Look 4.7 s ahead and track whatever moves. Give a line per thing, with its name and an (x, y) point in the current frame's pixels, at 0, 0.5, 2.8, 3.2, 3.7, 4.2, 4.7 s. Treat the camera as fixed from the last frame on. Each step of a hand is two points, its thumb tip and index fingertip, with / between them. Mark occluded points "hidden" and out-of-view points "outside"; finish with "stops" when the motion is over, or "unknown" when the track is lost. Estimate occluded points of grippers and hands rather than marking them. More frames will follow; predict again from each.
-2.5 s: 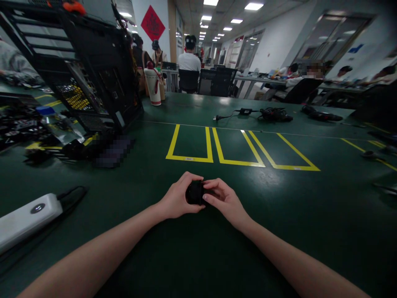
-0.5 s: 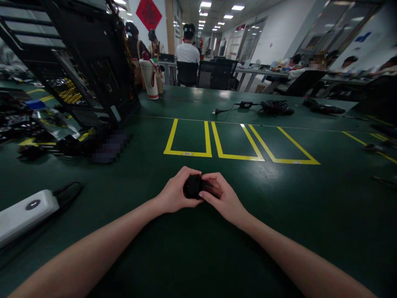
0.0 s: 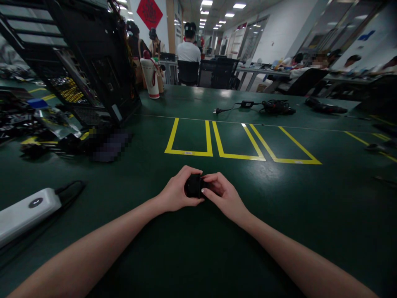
small black round device: (194, 185) (194, 182) hidden (185, 178) (199, 175) (198, 179) (196, 176)
right hand: (205, 191)/(205, 183) (208, 197)/(204, 176) (256, 256)/(253, 240) (199, 184)/(199, 177) (204, 174)/(202, 166) (204, 179)/(202, 173) (203, 179)/(202, 169)

